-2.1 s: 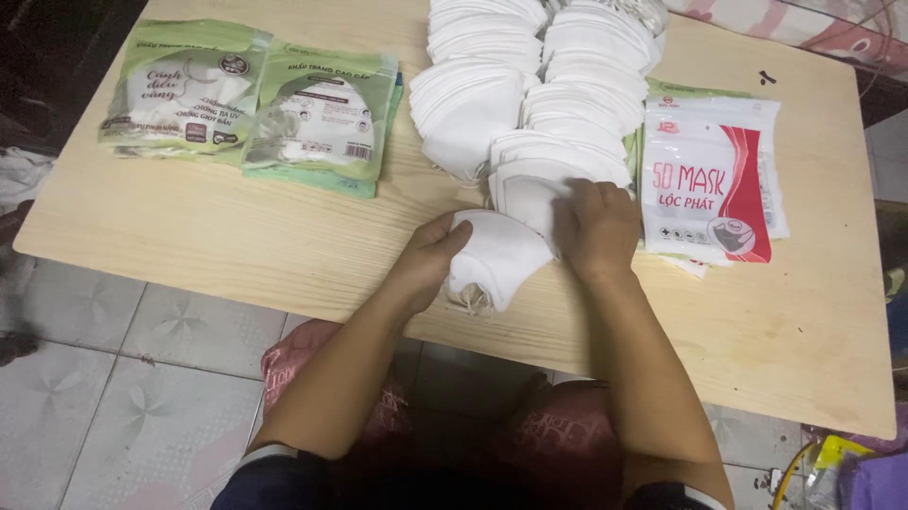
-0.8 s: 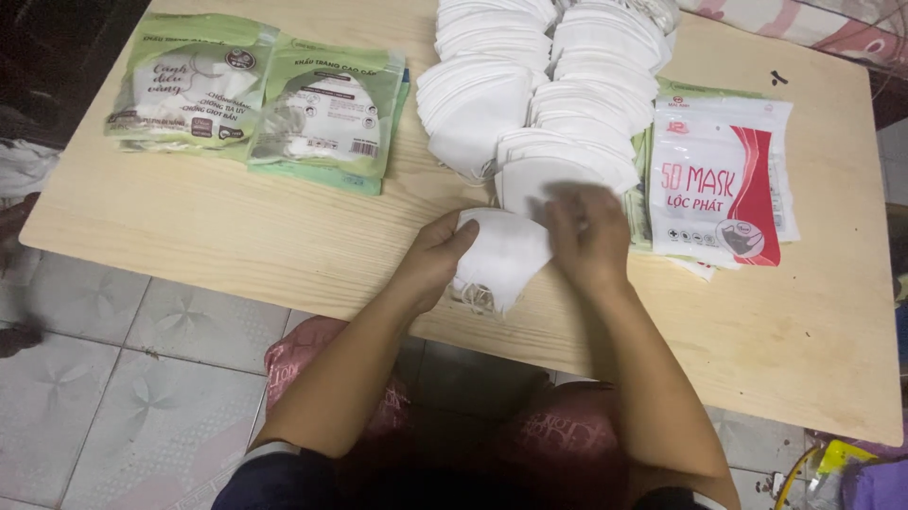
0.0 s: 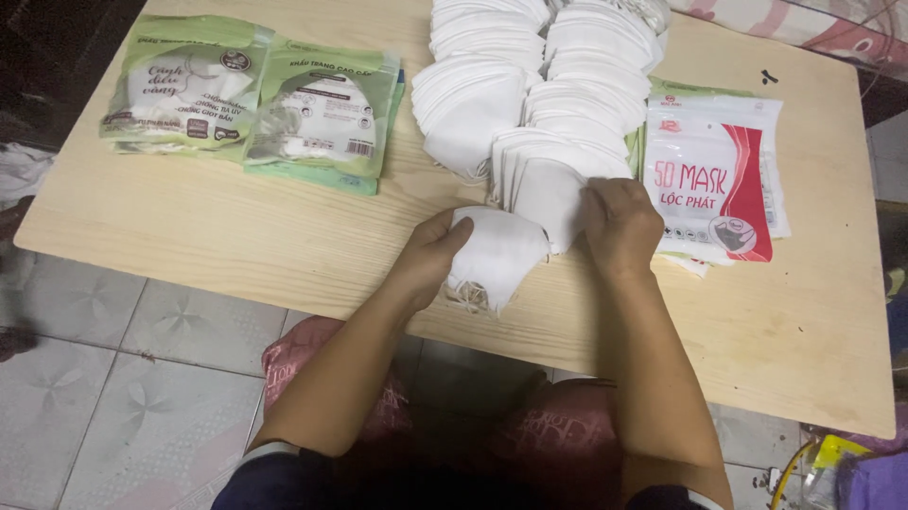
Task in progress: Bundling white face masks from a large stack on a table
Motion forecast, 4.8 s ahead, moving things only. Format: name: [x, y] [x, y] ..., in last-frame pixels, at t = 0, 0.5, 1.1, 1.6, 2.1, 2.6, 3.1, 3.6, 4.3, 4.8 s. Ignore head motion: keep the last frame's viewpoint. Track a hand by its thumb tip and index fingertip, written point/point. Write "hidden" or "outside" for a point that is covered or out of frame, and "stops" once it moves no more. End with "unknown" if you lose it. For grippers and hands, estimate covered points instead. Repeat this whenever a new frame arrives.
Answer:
bundle of white face masks: [494, 255] [490, 251] [482, 265] [471, 256] [493, 261] [498, 260] [491, 257] [473, 262] [500, 263] [498, 262]
white face mask: [553, 203] [594, 188] [511, 244] [522, 234] [504, 265] hidden hidden hidden hidden hidden
white face mask: hidden hidden hidden hidden hidden [547, 194] [563, 195] [534, 243] hidden hidden
left hand: [467, 219]/[478, 211] [464, 214]/[475, 210] [457, 205]/[473, 202] [461, 212]/[472, 207] [485, 225]/[489, 211] [475, 238]/[465, 188] [471, 231]/[486, 222] [455, 197]/[480, 214] [480, 221]/[487, 226] [473, 218]/[482, 222]
right hand: [591, 193]/[591, 187] [658, 181]/[664, 180] [544, 222]/[543, 216] [573, 209]/[574, 201] [533, 230]/[529, 227] [563, 210]/[597, 163] [608, 186]/[610, 185] [565, 216]/[567, 207] [556, 192]/[585, 150] [576, 184]/[581, 175]

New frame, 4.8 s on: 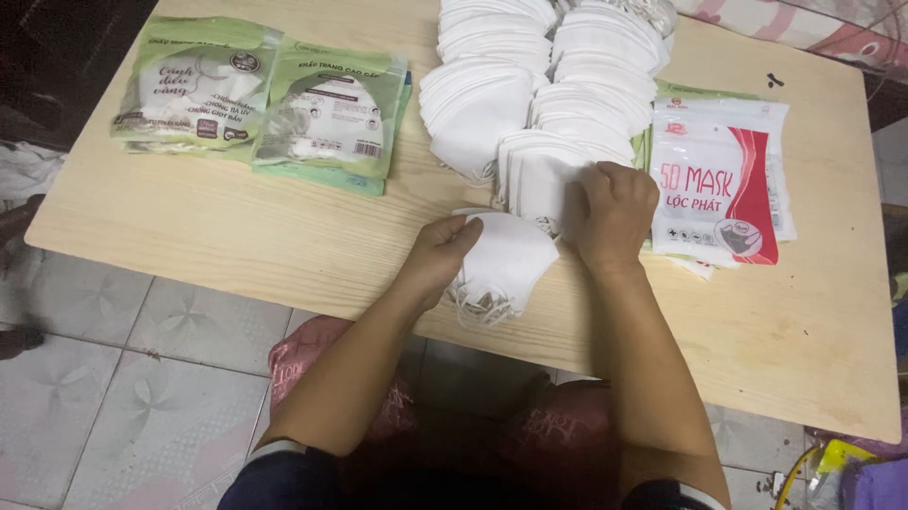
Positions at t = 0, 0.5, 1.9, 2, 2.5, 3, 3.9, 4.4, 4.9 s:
bundle of white face masks: [504, 262] [488, 259] [504, 263] [504, 264] [502, 264] [484, 264] [506, 266] [504, 259] [498, 252]
white face mask: [550, 191] [559, 227] hidden hidden hidden hidden hidden hidden hidden
white face mask: hidden hidden [545, 191] [545, 191] [559, 197] [544, 245] hidden hidden hidden
left hand: [479, 219]/[488, 223] [474, 215]/[487, 222] [484, 217]/[495, 227] [483, 217]/[495, 228] [483, 218]/[494, 227] [476, 213]/[490, 220] [488, 223]/[497, 226] [480, 223]/[484, 211] [463, 212]/[475, 209]
right hand: [582, 185]/[587, 176] [594, 196]/[602, 186] [566, 197]/[593, 153] [577, 191]/[586, 177] [598, 181]/[595, 180] [569, 214]/[568, 207] [564, 194]/[587, 165] [559, 206]/[593, 155] [594, 180]/[596, 171]

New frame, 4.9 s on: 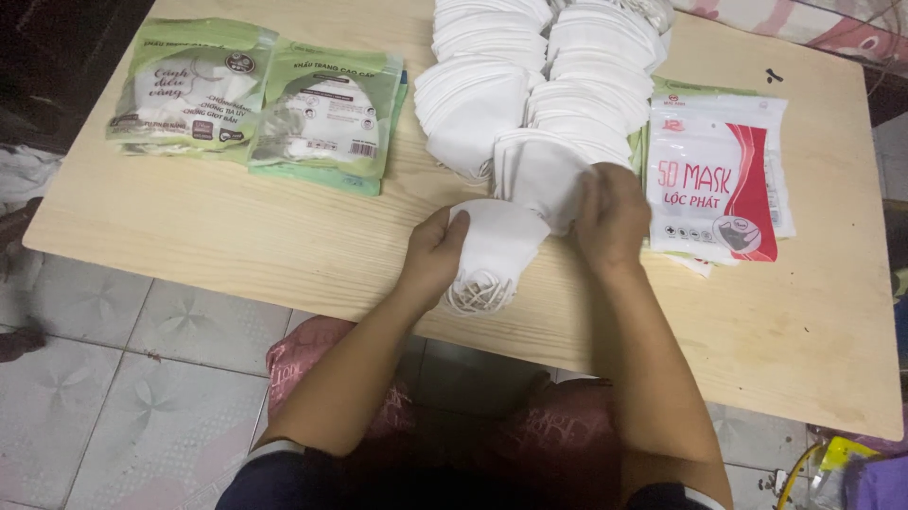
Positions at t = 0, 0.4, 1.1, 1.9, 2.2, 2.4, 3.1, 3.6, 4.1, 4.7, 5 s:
white face mask: [548, 184] [541, 222] hidden hidden hidden hidden hidden hidden hidden hidden hidden
white face mask: hidden hidden [537, 169] [569, 176] [574, 198] [584, 202] [502, 241] [506, 243] [504, 246] [508, 251] hidden
left hand: [460, 210]/[472, 207] [459, 206]/[471, 203] [465, 211]/[477, 206] [464, 210]/[473, 205] [462, 211]/[473, 207] [461, 210]/[471, 210] [457, 205]/[476, 202] [458, 203]/[478, 203] [462, 206]/[480, 208] [459, 202]/[479, 205] [476, 219]/[482, 213]
right hand: [591, 177]/[593, 168] [573, 201]/[571, 197] [550, 194]/[566, 186] [613, 171]/[619, 167] [618, 184]/[623, 177] [619, 189]/[626, 180] [541, 220]/[544, 203] [557, 216]/[563, 212] [549, 219]/[553, 217] [547, 219]/[551, 216] [561, 198]/[574, 185]

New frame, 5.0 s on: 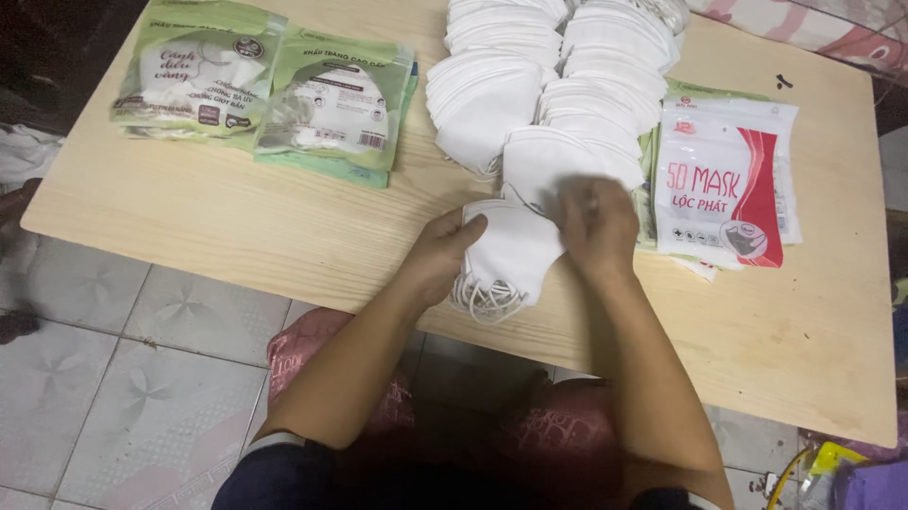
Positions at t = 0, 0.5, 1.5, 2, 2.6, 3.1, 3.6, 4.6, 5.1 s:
white face mask: [542, 170] [544, 178] [519, 241] hidden hidden hidden hidden hidden hidden
white face mask: hidden hidden [549, 162] [539, 167] [529, 234] hidden hidden hidden hidden
white face mask: hidden hidden hidden hidden [547, 159] [547, 159] [542, 164] [503, 221] hidden
left hand: [486, 216]/[492, 210] [486, 216]/[491, 209] [486, 214]/[487, 203] [481, 232]/[471, 183] [485, 193]/[501, 208] [495, 219]/[498, 223] [486, 226]/[488, 223] [456, 189]/[484, 194] [476, 209]/[490, 207]
right hand: [571, 197]/[585, 185] [581, 181]/[588, 175] [561, 203]/[562, 202] [580, 176]/[590, 166] [566, 215]/[570, 213] [562, 183]/[586, 154] [560, 182]/[570, 173] [521, 242]/[535, 199] [589, 190]/[627, 147]

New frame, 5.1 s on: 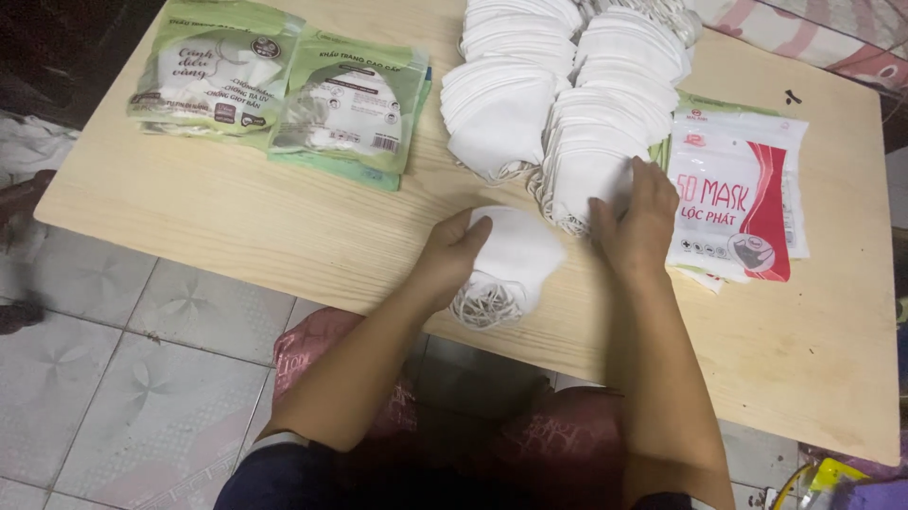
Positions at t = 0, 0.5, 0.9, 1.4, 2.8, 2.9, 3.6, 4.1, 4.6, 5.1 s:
white face mask: [586, 184] [589, 188] [616, 179] [536, 243] hidden hidden hidden hidden hidden hidden
white face mask: hidden hidden hidden hidden [586, 180] [586, 180] [585, 187] [590, 204] hidden hidden
left hand: [486, 215]/[500, 213] [485, 217]/[497, 214] [485, 217]/[493, 212] [483, 208]/[500, 202] [494, 224]/[499, 210] [497, 225]/[502, 213] [491, 235]/[489, 206] [500, 229]/[505, 224] [496, 220]/[507, 223] [496, 223]/[504, 225]
right hand: [597, 199]/[637, 158] [616, 202]/[633, 180] [661, 189]/[680, 181] [575, 228]/[585, 222] [602, 188]/[631, 160] [597, 199]/[646, 148] [631, 190]/[630, 188] [649, 197]/[646, 194] [608, 210]/[600, 206] [617, 194]/[655, 164]

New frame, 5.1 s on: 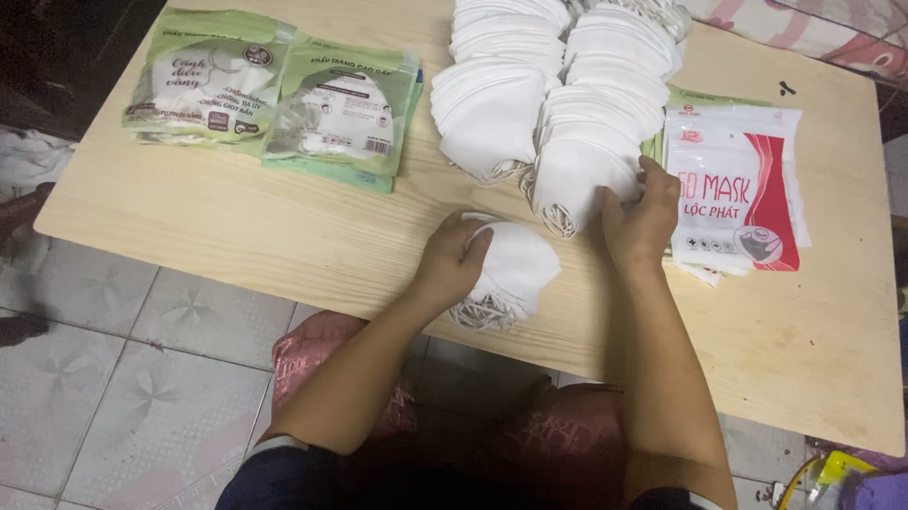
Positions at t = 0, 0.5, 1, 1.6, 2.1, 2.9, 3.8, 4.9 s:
bundle of white face masks: [508, 268] [507, 262] [500, 266] [508, 262] [511, 260] [482, 244] [508, 262] [514, 273]
white face mask: [582, 181] [621, 161] [530, 237] [519, 246] [522, 245] hidden hidden hidden
left hand: [488, 222]/[496, 224] [479, 216]/[493, 207] [462, 201]/[487, 205] [473, 205]/[490, 203] [464, 205]/[480, 201] [424, 182]/[438, 179] [483, 218]/[492, 212] [499, 229]/[513, 225]
right hand: [609, 190]/[646, 159] [668, 183]/[683, 176] [577, 226]/[581, 215] [562, 233]/[565, 228] [568, 229]/[569, 222] [491, 283]/[519, 214] [575, 205]/[598, 169] [525, 250]/[530, 241]

